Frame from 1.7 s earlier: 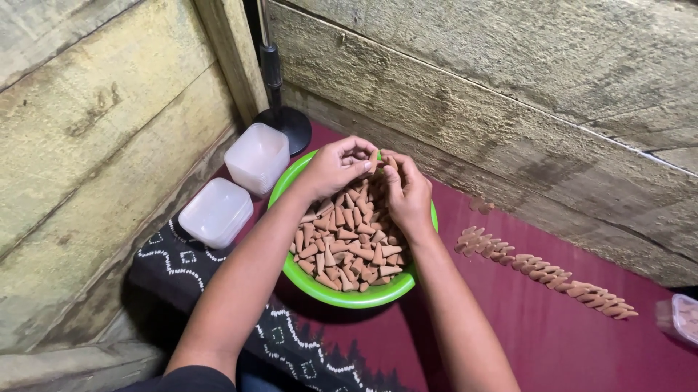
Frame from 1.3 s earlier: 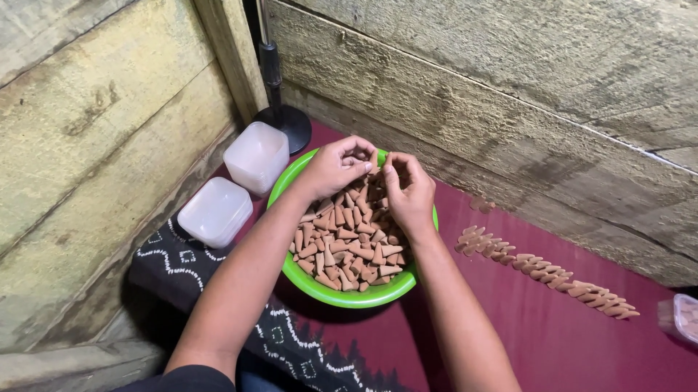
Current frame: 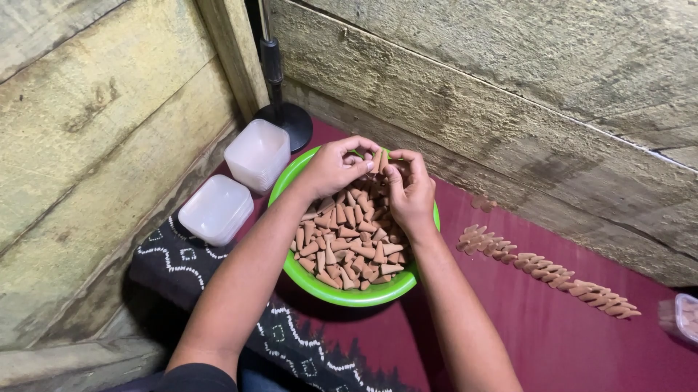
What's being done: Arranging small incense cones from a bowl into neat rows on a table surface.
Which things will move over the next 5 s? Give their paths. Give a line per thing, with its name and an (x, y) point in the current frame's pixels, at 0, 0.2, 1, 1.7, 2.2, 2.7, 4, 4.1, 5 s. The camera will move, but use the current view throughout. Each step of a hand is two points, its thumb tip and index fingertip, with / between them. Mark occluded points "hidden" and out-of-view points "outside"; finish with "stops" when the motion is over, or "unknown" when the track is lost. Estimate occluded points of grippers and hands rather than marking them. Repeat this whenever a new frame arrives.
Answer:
small brown incense cone: (376, 161) (376, 161) (371, 166) (423, 248) (466, 317) hidden hidden hidden hidden
small brown incense cone: (384, 161) (384, 160) (383, 161) (425, 279) (506, 312) (507, 270) hidden hidden hidden
left hand: (370, 164)/(377, 148) (370, 163)/(378, 148) (369, 164)/(375, 149) (340, 245)/(339, 231) (464, 324)/(464, 319) (489, 257)/(492, 254) (487, 243)/(491, 242) (487, 242)/(491, 241) (415, 268)/(419, 270)
right hand: (396, 165)/(400, 155) (395, 165)/(398, 155) (391, 164)/(393, 151) (425, 283)/(423, 278) (508, 316)/(510, 309) (512, 271)/(512, 264) (494, 260)/(496, 252) (497, 261)/(499, 252) (458, 259)/(449, 242)

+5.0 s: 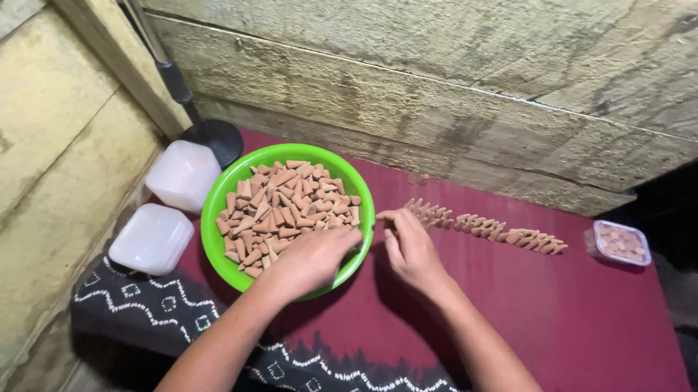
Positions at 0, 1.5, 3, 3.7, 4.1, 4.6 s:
small brown incense cone: hidden hidden hidden hidden (267, 197) (231, 195)
left hand: (348, 249)/(354, 251) (250, 229)/(249, 203) (351, 239)/(352, 230) (354, 235)/(352, 233) (260, 195)/(262, 184) (222, 194)/(224, 187)
right hand: (388, 232)/(376, 218) (346, 199)/(348, 175) (370, 198)/(355, 183) (371, 198)/(356, 184) (368, 199)/(356, 185) (266, 198)/(254, 191)

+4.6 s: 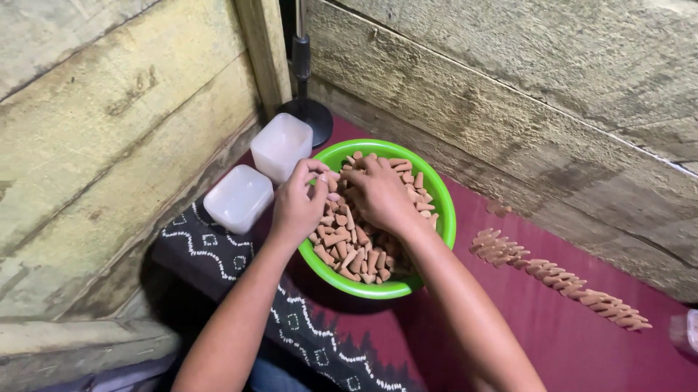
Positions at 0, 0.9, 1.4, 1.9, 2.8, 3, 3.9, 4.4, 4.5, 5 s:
small brown incense cone: hidden (346, 175) (342, 178) (415, 143) (394, 148) stops
left hand: (323, 179)/(326, 172) (329, 176)/(333, 166) (328, 180)/(332, 168) (339, 192)/(350, 187) (345, 172)/(338, 172) (349, 176)/(343, 175) (343, 160)/(341, 164) (337, 176)/(339, 156) (339, 180)/(340, 150) (337, 159)/(340, 148)
right hand: (352, 192)/(344, 181) (356, 176)/(352, 157) (353, 176)/(345, 159) (414, 146)/(416, 129) (394, 148)/(394, 139) stops

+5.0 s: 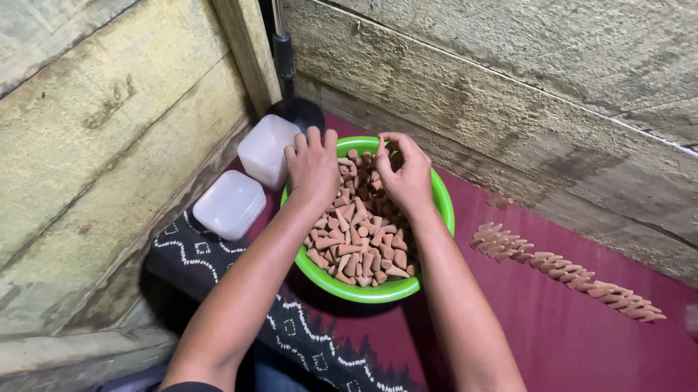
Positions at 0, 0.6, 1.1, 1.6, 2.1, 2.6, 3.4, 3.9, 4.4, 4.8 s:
small brown incense cone: (381, 145) (381, 145) (380, 146) (373, 151) (367, 151) (365, 152) (363, 153) (412, 195) (500, 319) (543, 311)
small brown incense cone: hidden hidden hidden hidden (355, 152) (359, 152) (356, 154) (323, 188) (446, 336) (518, 288)
left hand: (328, 158)/(329, 146) (327, 166)/(327, 167) (333, 163)/(334, 164) (361, 179)/(361, 173) (351, 151)/(351, 142) (352, 152)/(356, 142) (350, 154)/(356, 142) (318, 190)/(320, 177) (444, 340)/(448, 334) (517, 292)/(525, 287)
right hand: (381, 146)/(379, 136) (381, 147)/(379, 137) (379, 147)/(377, 138) (372, 152)/(371, 146) (375, 151)/(373, 135) (376, 152)/(372, 138) (370, 154)/(368, 139) (411, 200)/(409, 186) (500, 321)/(500, 312) (553, 311)/(548, 305)

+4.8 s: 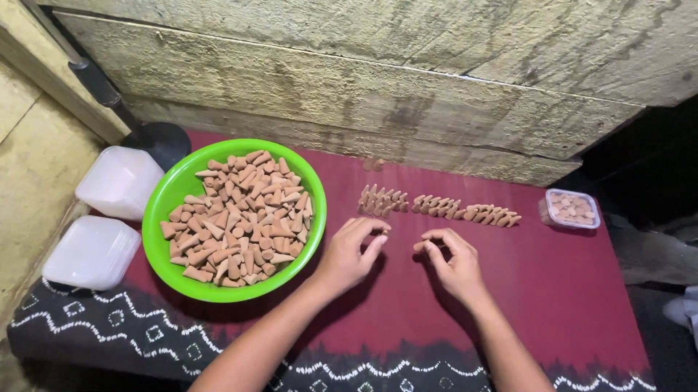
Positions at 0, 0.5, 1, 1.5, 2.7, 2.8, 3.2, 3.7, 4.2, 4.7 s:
small brown incense cone: (420, 246) (413, 218) (408, 209) (405, 209) hidden hidden hidden hidden hidden hidden
left hand: (384, 237)/(388, 230) (398, 211)/(396, 208) (400, 211)/(398, 208) (398, 211)/(395, 205) (398, 213)/(395, 208) (397, 213)/(392, 209) (356, 252)/(367, 248) (236, 272)/(231, 247) (204, 244)/(206, 211) (232, 246)/(204, 207)
right hand: (427, 244)/(422, 239) (420, 220)/(413, 215) (413, 212)/(407, 209) (410, 212)/(406, 209) (413, 212)/(408, 203) (415, 211)/(411, 204) (418, 218)/(415, 223) (321, 250)/(314, 244) (231, 266)/(227, 222) (252, 187)/(253, 168)

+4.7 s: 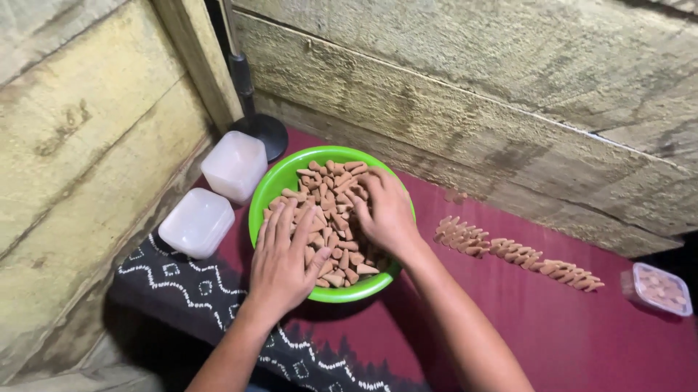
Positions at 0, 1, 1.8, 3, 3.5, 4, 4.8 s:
small brown incense cone: hidden hidden (321, 153) (334, 164) (337, 167) stops
left hand: (332, 248)/(315, 206) (338, 205)/(335, 203) (324, 157)/(327, 147) (332, 160)/(337, 150) (334, 162)/(341, 153) stops
right hand: (354, 196)/(358, 179) (372, 232)/(368, 247) (361, 202)/(356, 195) (360, 168)/(353, 153) (360, 166)/(362, 149) (358, 167)/(355, 151) (356, 168)/(353, 152)

